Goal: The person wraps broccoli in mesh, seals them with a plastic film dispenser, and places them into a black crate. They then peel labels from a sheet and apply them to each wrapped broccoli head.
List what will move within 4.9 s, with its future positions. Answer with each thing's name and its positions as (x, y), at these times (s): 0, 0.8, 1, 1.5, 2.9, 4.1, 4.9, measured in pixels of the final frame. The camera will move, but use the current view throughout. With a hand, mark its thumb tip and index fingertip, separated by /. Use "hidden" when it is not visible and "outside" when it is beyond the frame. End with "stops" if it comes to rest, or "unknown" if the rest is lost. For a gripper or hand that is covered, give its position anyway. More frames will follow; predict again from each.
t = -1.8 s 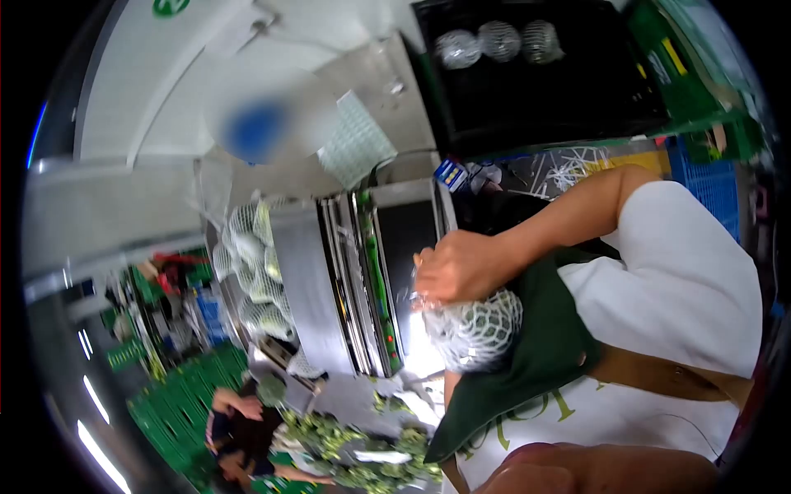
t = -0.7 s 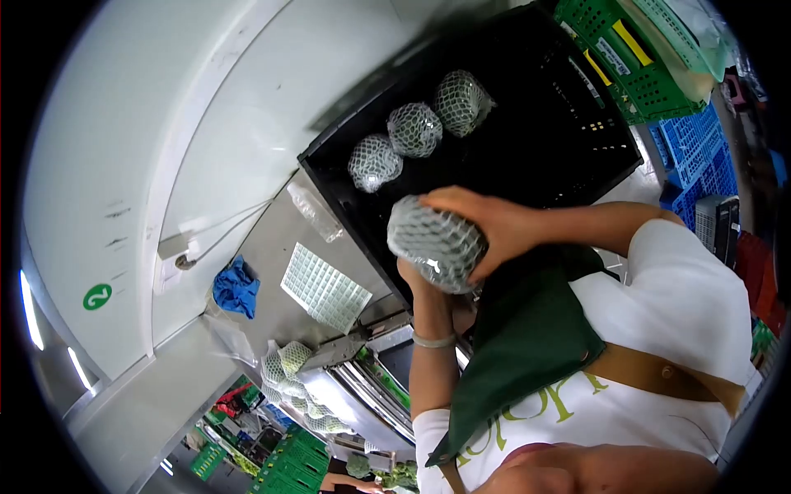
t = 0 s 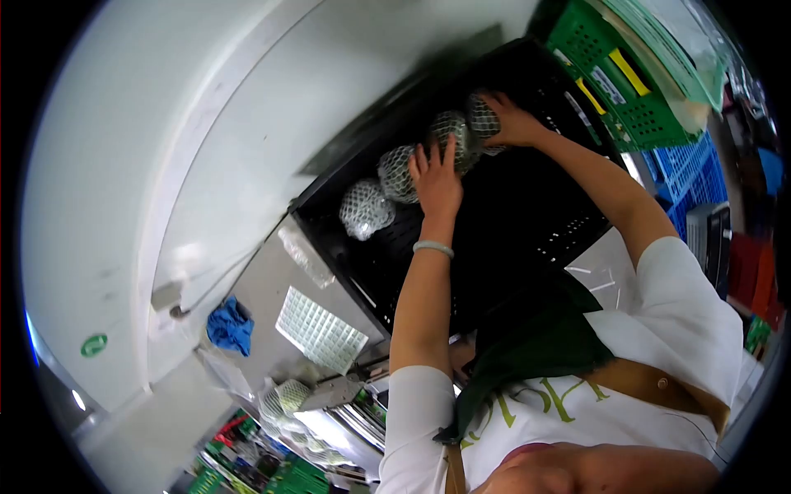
broccoli in white mesh: hidden (369, 481) (375, 471) outside outside (418, 450) (433, 433)
left hand: (455, 169)/(449, 134) (364, 480)/(364, 489) (369, 471)/(377, 478) outside outside (419, 472)/(426, 452) (425, 436)/(420, 435)
right hand: (486, 144)/(482, 92) (377, 416)/(368, 416) (380, 445)/(374, 445) (376, 486)/(359, 487) (300, 482)/(303, 479) (397, 460)/(400, 449) (405, 448)/(412, 439)

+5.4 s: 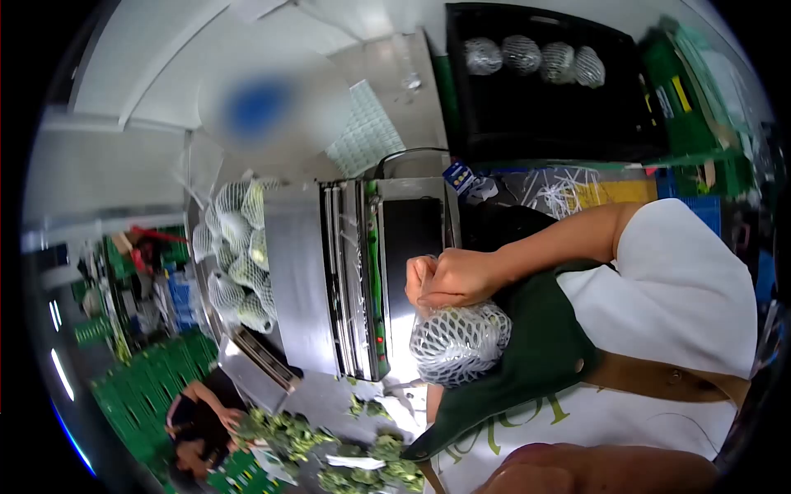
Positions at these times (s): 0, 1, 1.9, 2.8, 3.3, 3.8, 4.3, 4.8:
broccoli in white mesh: (459, 343) (603, 54) (604, 61) (605, 70) stops
broccoli in white mesh: (256, 314) (256, 314) (256, 314) (256, 314) (254, 319) (272, 301) (276, 288) (276, 288)
left hand: (397, 280)/(400, 280) (573, 45)/(571, 46) (600, 72)/(599, 48) (255, 335)/(248, 348) (250, 323)/(252, 321) (284, 301)/(274, 318) (349, 353)/(353, 360) (248, 399)/(256, 393)
right hand: (429, 311)/(444, 300) (621, 66)/(629, 40) (603, 75)/(612, 54) (420, 220)/(408, 218) (368, 280)/(360, 281) (302, 302)/(266, 280) (336, 217)/(336, 199) (242, 203)/(252, 211)

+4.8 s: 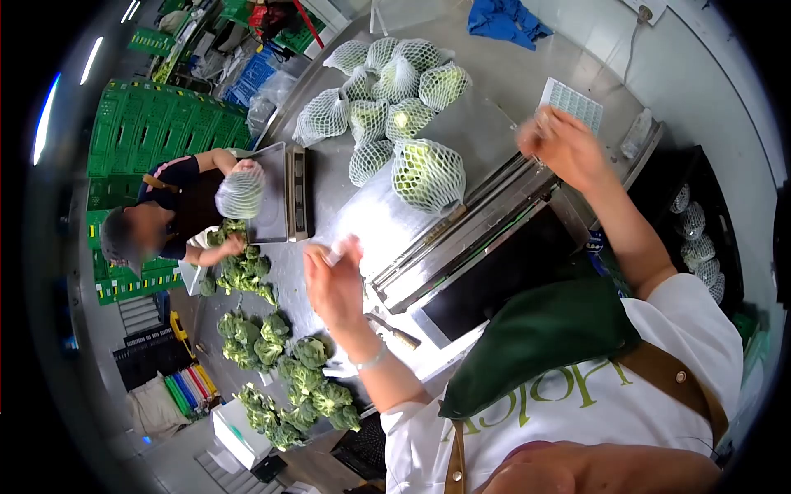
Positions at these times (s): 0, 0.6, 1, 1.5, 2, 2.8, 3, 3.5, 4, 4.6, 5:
broccoli in white mesh: (428, 175) (430, 184) (477, 271) (511, 295) (511, 296) (583, 375) (587, 380) (661, 353) (708, 259) (650, 239) (647, 242)
left hand: (315, 256)/(329, 256) (442, 231)/(395, 186) (437, 273)/(456, 267) (490, 330)/(489, 330) (440, 314)/(455, 321) (525, 339)/(524, 331) (560, 303)/(559, 311) (660, 275)/(661, 281) (683, 220)/(678, 220) (657, 251)/(653, 215) (391, 169)/(377, 156)
right hand: (550, 119)/(545, 132) (454, 205)/(445, 160) (507, 285)/(518, 254) (532, 287)/(555, 279) (551, 243)/(562, 251) (559, 322)/(553, 336) (564, 327)/(563, 330) (643, 306)/(650, 302) (707, 294)/(719, 248) (643, 260)/(656, 226) (644, 259)/(654, 226)

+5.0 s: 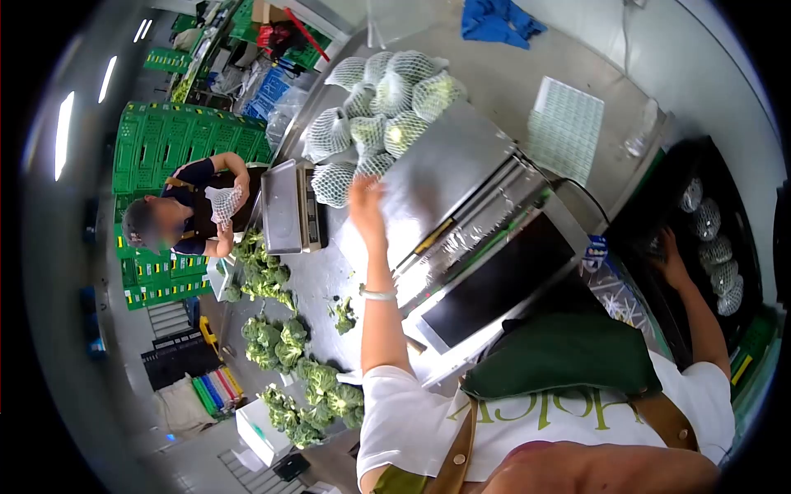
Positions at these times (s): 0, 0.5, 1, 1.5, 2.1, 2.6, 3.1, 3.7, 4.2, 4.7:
broccoli in white mesh: (334, 184) (332, 182) (374, 195) (393, 213) (393, 213) (393, 210) (433, 284) (500, 302) (503, 311) (512, 381)
left hand: (376, 187)/(365, 175) (328, 185)/(329, 185) (386, 227)/(370, 214) (382, 291)/(371, 287) (314, 322)/(318, 316) (382, 233)/(370, 216) (418, 293)/(438, 281) (444, 322)/(458, 333) (492, 296)/(486, 299) (517, 311)/(518, 321)
right hand: (653, 264)/(663, 227) (673, 240)/(679, 216) (454, 221)/(434, 175) (497, 190)/(497, 168) (463, 177)/(468, 187) (410, 191)/(414, 170) (474, 291)/(495, 267) (537, 249)/(545, 268) (511, 282)/(516, 277) (517, 333)/(523, 331)

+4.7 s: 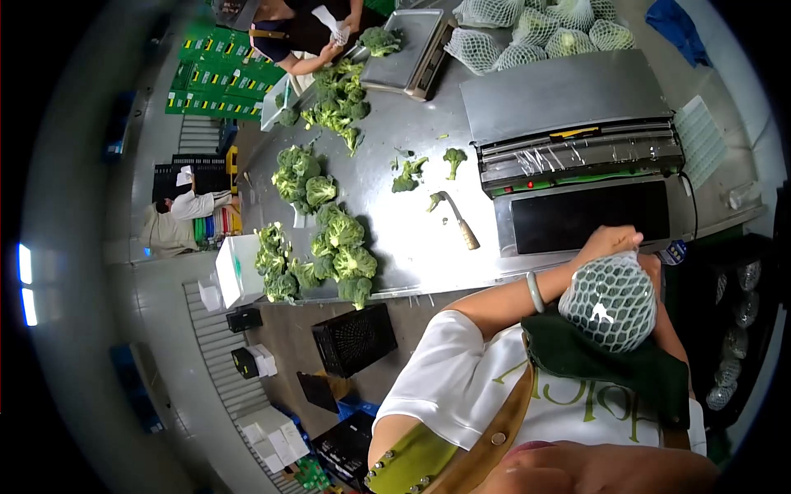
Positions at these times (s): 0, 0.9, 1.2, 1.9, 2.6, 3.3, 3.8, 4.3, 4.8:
broccoli in white mesh: (611, 303) (719, 338) (747, 337) (715, 324) stops
broccoli in white mesh: (473, 49) (473, 49) (473, 49) (473, 49) (473, 49) (455, 52) (579, 93) stops
left hand: (640, 235)/(628, 250) (720, 337)/(727, 316) (755, 296)/(751, 303) (709, 303)/(720, 303) (491, 48)/(473, 39) (460, 61)/(433, 45) (594, 137)/(588, 105) (536, 153)/(528, 157) (515, 45)/(521, 53)
right hand: (618, 263)/(622, 265) (726, 354)/(734, 317) (734, 360)/(762, 345) (700, 340)/(725, 320) (726, 326)/(736, 327) (654, 165)/(651, 153) (613, 122)/(600, 73) (642, 139)/(652, 141) (625, 44)/(625, 48)

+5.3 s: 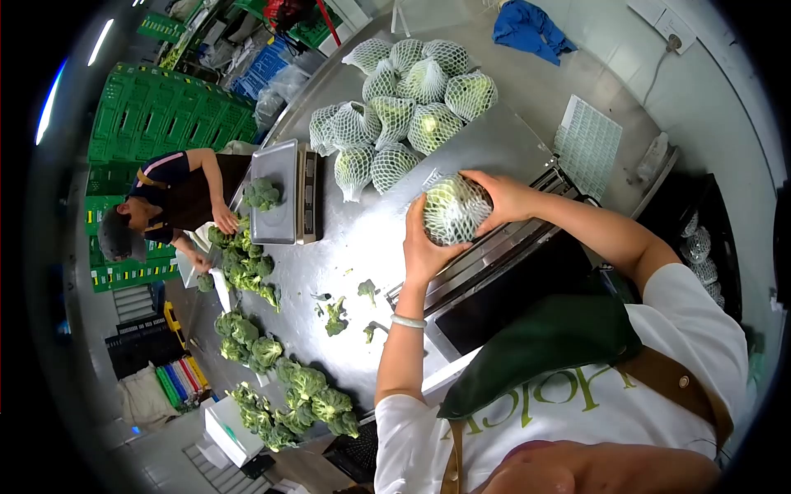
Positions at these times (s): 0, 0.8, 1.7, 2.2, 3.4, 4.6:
broccoli in white mesh: (455, 210) (528, 299) (553, 390) (567, 410) (668, 320) (664, 286)
left hand: (465, 241)/(421, 195) (483, 331)/(491, 336) (549, 346)/(538, 331) (585, 367)/(588, 349) (668, 308)/(681, 288) (360, 182)/(333, 152)
right hand: (481, 234)/(466, 173) (555, 275)/(564, 288) (562, 360)/(560, 360) (594, 392)/(594, 378) (666, 329)/(680, 310) (669, 289)/(672, 280)

